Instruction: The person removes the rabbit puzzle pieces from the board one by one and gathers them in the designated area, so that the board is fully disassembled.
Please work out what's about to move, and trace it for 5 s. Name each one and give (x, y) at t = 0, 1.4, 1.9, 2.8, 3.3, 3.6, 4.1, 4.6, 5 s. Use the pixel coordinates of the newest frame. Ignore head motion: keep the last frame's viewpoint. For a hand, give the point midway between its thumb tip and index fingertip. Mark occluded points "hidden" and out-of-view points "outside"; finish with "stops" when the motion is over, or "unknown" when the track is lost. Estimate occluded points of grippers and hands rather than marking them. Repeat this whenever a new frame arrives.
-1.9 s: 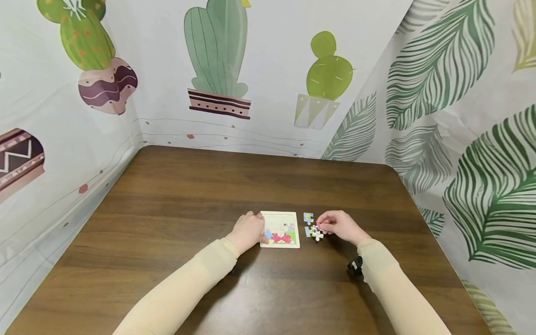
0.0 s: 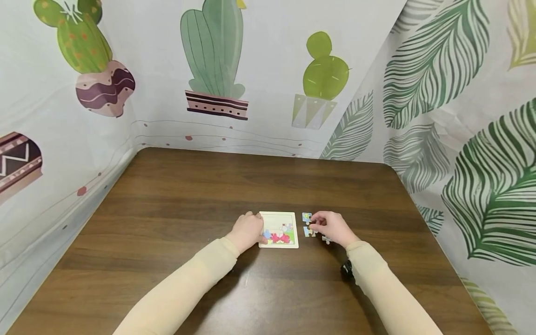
white, blue and green puzzle piece: (288, 228) (288, 228) (286, 227) (290, 225) (305, 227) (316, 227) (336, 231) (346, 234) (345, 235)
right hand: (312, 225) (285, 230) (286, 228) (292, 221) (305, 223) (317, 223) (336, 226) (346, 230) (345, 230)

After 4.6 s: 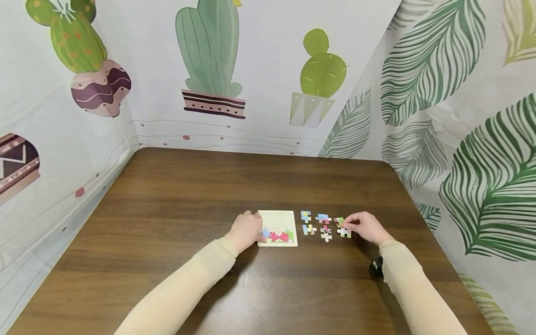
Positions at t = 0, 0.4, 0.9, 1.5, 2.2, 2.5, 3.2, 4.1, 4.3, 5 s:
blue and yellow corner puzzle piece: (265, 235) (265, 235) (265, 235) (265, 235) (265, 235) (265, 235) (265, 235) (267, 236) (267, 236) (278, 236)
right hand: (345, 228) (343, 228) (343, 227) (319, 224) (279, 229) (272, 231) (266, 236) (267, 234) (268, 232) (279, 230)

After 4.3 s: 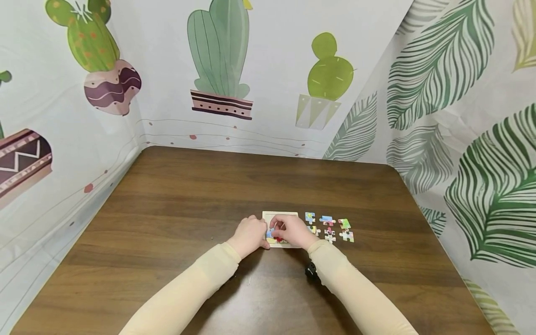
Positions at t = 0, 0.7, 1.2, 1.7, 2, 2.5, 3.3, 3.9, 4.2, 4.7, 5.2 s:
blue and yellow corner puzzle piece: (271, 235) (282, 236) (306, 239) (314, 245) (315, 245) (316, 251) stops
right hand: (273, 232) (284, 230) (307, 234) (316, 240) (316, 240) (316, 241) (302, 237) (283, 237) stops

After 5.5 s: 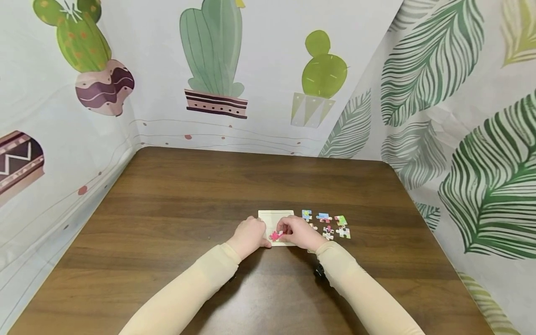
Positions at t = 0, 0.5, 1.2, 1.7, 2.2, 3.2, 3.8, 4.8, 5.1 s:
red and white puzzle piece: (276, 236) (278, 235) (293, 236) (317, 240) (334, 246) stops
right hand: (280, 237) (282, 233) (298, 234) (320, 237) (338, 243) (338, 244) (321, 235) (292, 234) (291, 235)

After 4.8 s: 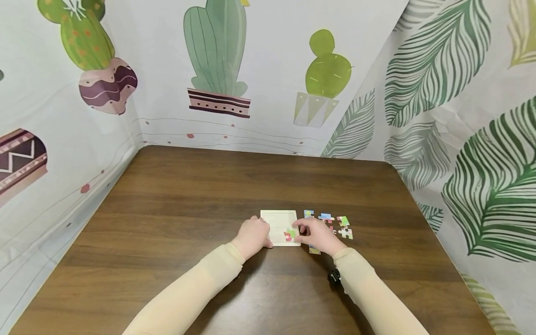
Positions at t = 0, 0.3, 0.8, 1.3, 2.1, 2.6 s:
green and red corner puzzle piece: (290, 235) (290, 235) (292, 236) (290, 237) (307, 239) (335, 244)
right hand: (294, 234) (294, 236) (296, 237) (295, 235) (312, 236) (340, 241)

